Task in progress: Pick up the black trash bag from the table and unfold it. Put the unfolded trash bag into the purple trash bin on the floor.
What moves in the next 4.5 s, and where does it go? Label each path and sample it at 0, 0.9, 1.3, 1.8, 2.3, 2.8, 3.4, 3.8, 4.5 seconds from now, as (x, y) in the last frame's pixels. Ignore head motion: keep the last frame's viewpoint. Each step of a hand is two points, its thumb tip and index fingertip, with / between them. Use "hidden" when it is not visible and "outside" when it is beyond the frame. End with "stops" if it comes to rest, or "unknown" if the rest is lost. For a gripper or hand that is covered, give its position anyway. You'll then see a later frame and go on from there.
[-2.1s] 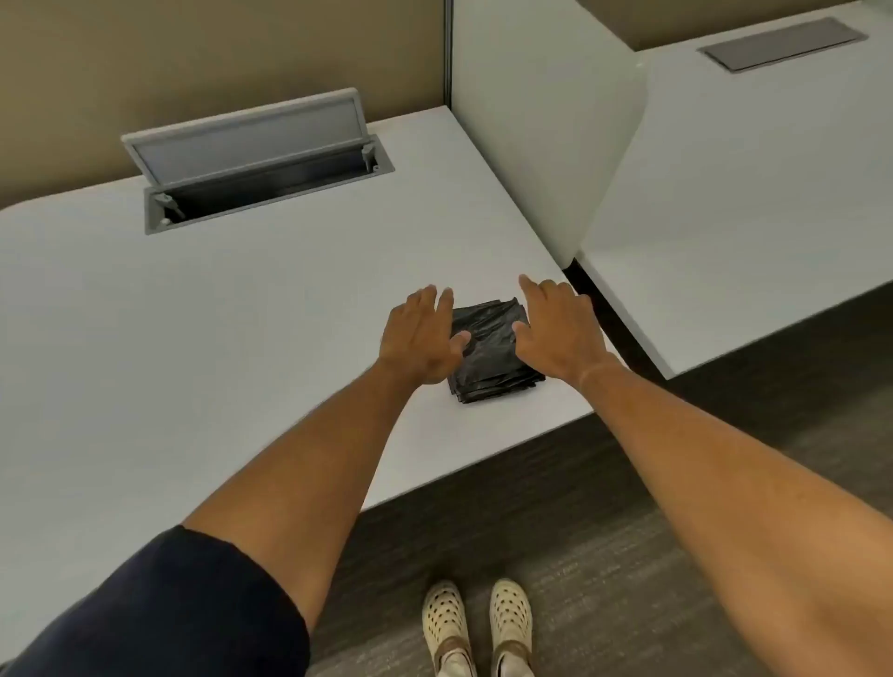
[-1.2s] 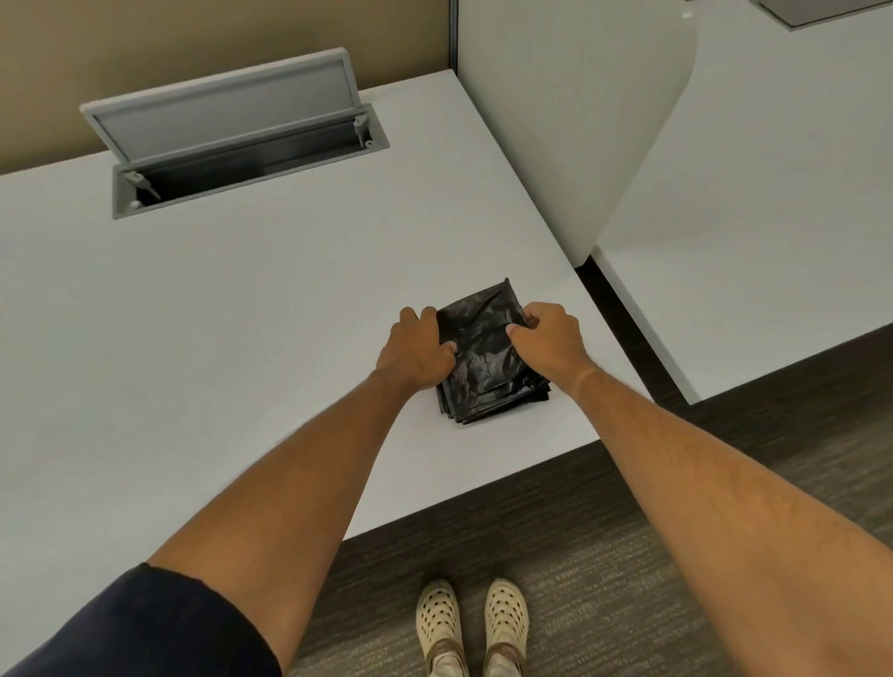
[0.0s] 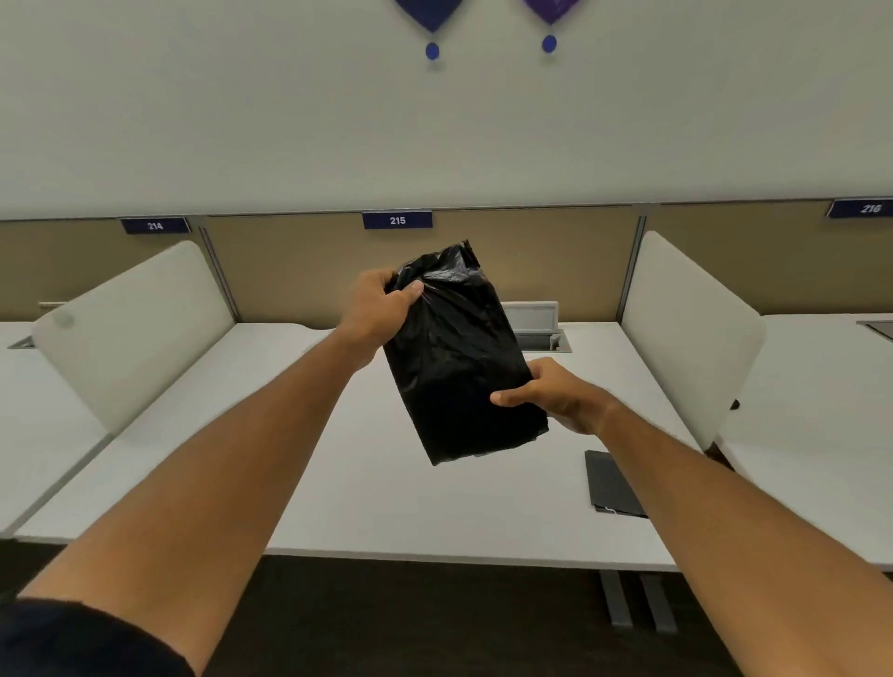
black trash bag: (460, 360) (357, 458) (369, 448) (397, 457) (321, 566) (283, 599) outside outside outside
left hand: (420, 282)/(424, 293) (372, 403)/(375, 405) (304, 378)/(313, 399) (208, 377)/(218, 388) (296, 403)/(290, 428) (253, 554)/(241, 492) outside outside outside
right hand: (492, 402)/(493, 393) (368, 396)/(362, 388) (462, 371)/(452, 366) (560, 393)/(588, 368) (307, 429)/(310, 436) (288, 534)/(285, 539) (212, 655)/(211, 652) outside outside

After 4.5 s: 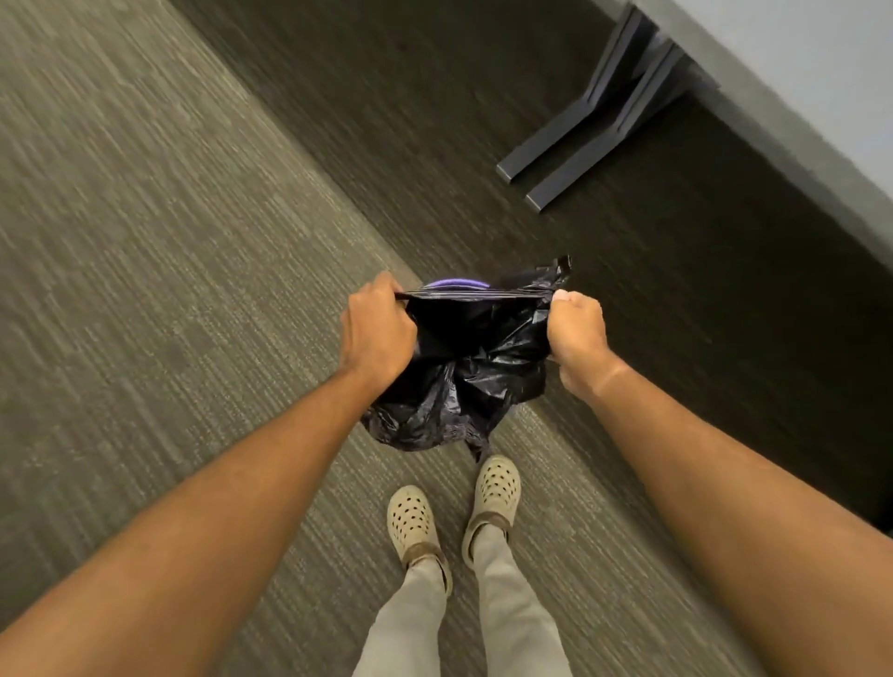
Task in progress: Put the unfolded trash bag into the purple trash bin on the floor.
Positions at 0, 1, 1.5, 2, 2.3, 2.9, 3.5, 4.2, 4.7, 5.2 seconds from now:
black trash bag: (467, 363) (452, 352) (461, 376) (454, 334) (453, 331) (454, 330) (459, 340) (464, 350) stops
left hand: (383, 301)/(396, 294) (333, 298)/(338, 296) (390, 330)/(384, 331) (386, 293)/(385, 302) (384, 293)/(380, 295) (388, 316)/(390, 321) (389, 378)/(382, 370) (386, 399)/(386, 392) (379, 408)/(385, 399) (391, 402)/(401, 404)
right hand: (554, 299)/(539, 316) (536, 296)/(544, 308) (525, 314)/(527, 331) (516, 279)/(517, 289) (515, 287)/(512, 288) (511, 298)/(505, 310) (525, 350)/(533, 348) (539, 400)/(534, 392) (534, 410)/(532, 398) (525, 403)/(515, 399)

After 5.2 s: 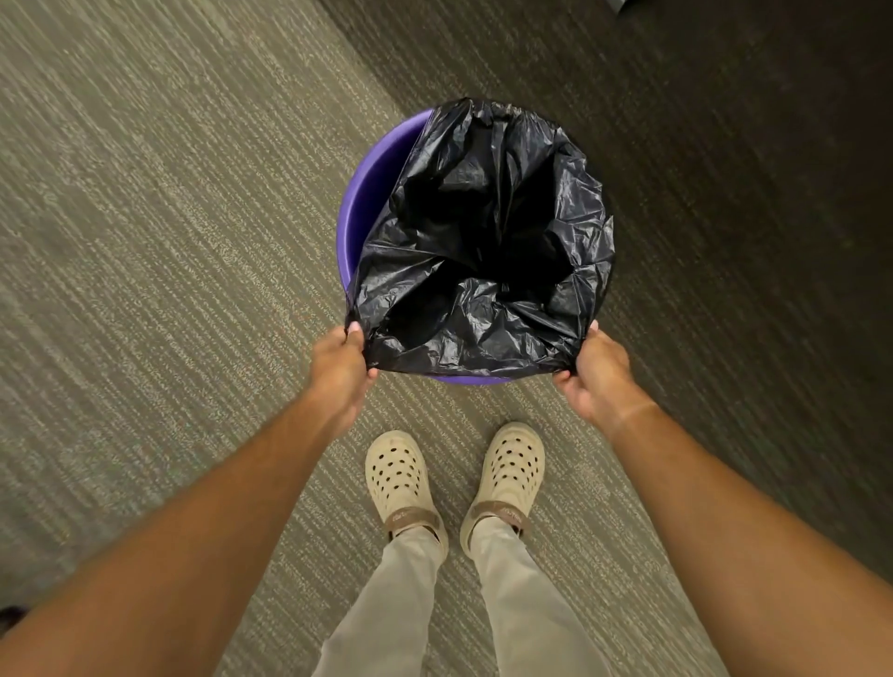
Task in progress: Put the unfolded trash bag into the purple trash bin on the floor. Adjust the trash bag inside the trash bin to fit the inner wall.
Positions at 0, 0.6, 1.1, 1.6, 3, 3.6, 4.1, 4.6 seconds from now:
left hand: (353, 326)/(370, 329) (356, 337)/(375, 337) (351, 268)/(354, 246) (314, 275)/(311, 261) (351, 165)/(348, 160) (335, 252)/(342, 260) (328, 283)/(338, 291) (353, 323)/(385, 331)
right hand: (579, 335)/(563, 327) (568, 335)/(558, 319) (478, 124)/(460, 114) (463, 99)/(457, 98) (418, 70)/(455, 113) (632, 223)/(610, 245) (651, 272)/(629, 290) (591, 327)/(575, 331)

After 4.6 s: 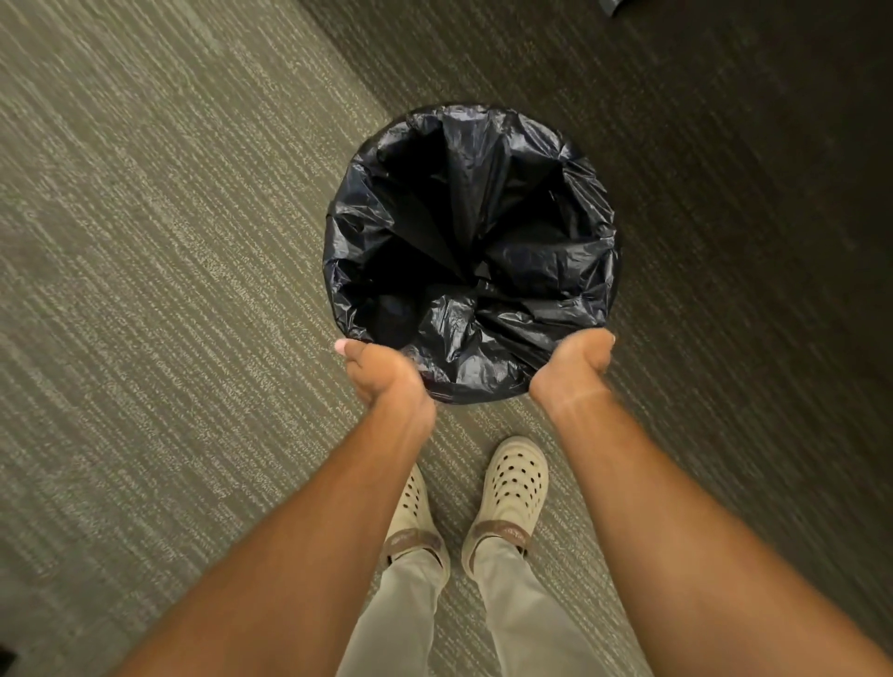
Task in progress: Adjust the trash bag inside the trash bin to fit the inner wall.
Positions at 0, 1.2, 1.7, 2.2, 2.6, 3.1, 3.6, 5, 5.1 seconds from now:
left hand: (344, 342)/(379, 348) (365, 321)/(366, 321) (361, 317)/(368, 325) (370, 316)/(368, 323) (362, 316)/(368, 327) (358, 317)/(367, 334) (363, 316)/(368, 323) (410, 333)/(393, 279) (416, 335)/(409, 280)
right hand: (596, 340)/(578, 344) (427, 283)/(441, 267) (470, 315)/(447, 330) (443, 247)/(455, 248) (430, 268)/(443, 252) (467, 256)/(471, 233) (442, 120)/(450, 95) (418, 282)/(402, 277) (430, 273)/(429, 259)

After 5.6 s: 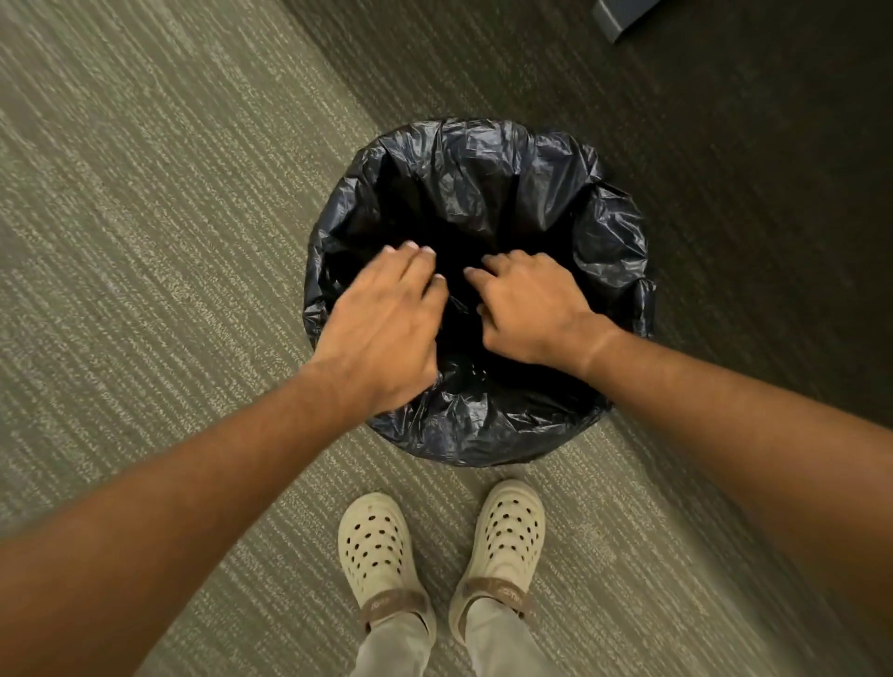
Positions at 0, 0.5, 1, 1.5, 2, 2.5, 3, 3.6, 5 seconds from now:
left hand: (429, 331)/(431, 286) (444, 348)/(436, 301) (431, 347)/(423, 307) (419, 356)/(415, 317) (450, 325)/(445, 290) (352, 170)/(354, 200) (291, 248)/(272, 253) (288, 391)/(305, 405) (358, 163)/(357, 172)
right hand: (480, 314)/(471, 280) (471, 352)/(466, 300) (475, 348)/(467, 302) (491, 354)/(487, 320) (495, 325)/(494, 288) (622, 170)/(611, 212) (671, 268)/(651, 292) (665, 393)/(626, 397) (559, 142)/(575, 159)

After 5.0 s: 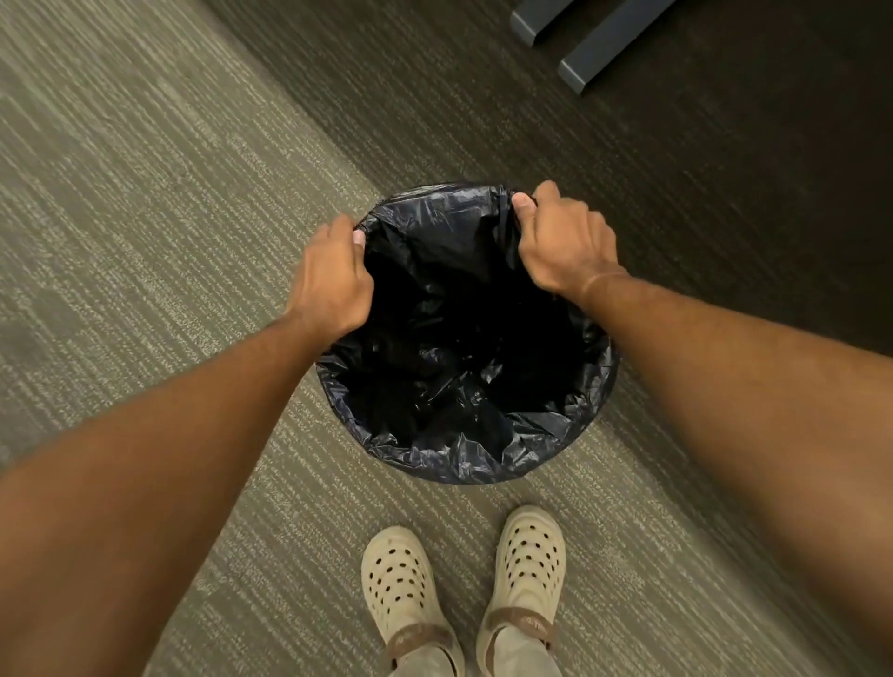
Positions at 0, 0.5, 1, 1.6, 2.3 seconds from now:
black trash bag: (467, 334) (460, 337) (509, 293) (649, 154) (653, 165)
purple trash bin: (467, 334) (467, 334) (525, 288) (682, 130) (683, 143)
left hand: (353, 227)/(353, 234) (335, 287)/(303, 264) (370, 283)/(359, 271) (537, 101)/(515, 91) (556, 108)/(538, 89)
right hand: (523, 192)/(542, 203) (593, 271)/(637, 257) (637, 345)/(650, 324) (780, 197)/(780, 185) (767, 209)/(783, 202)

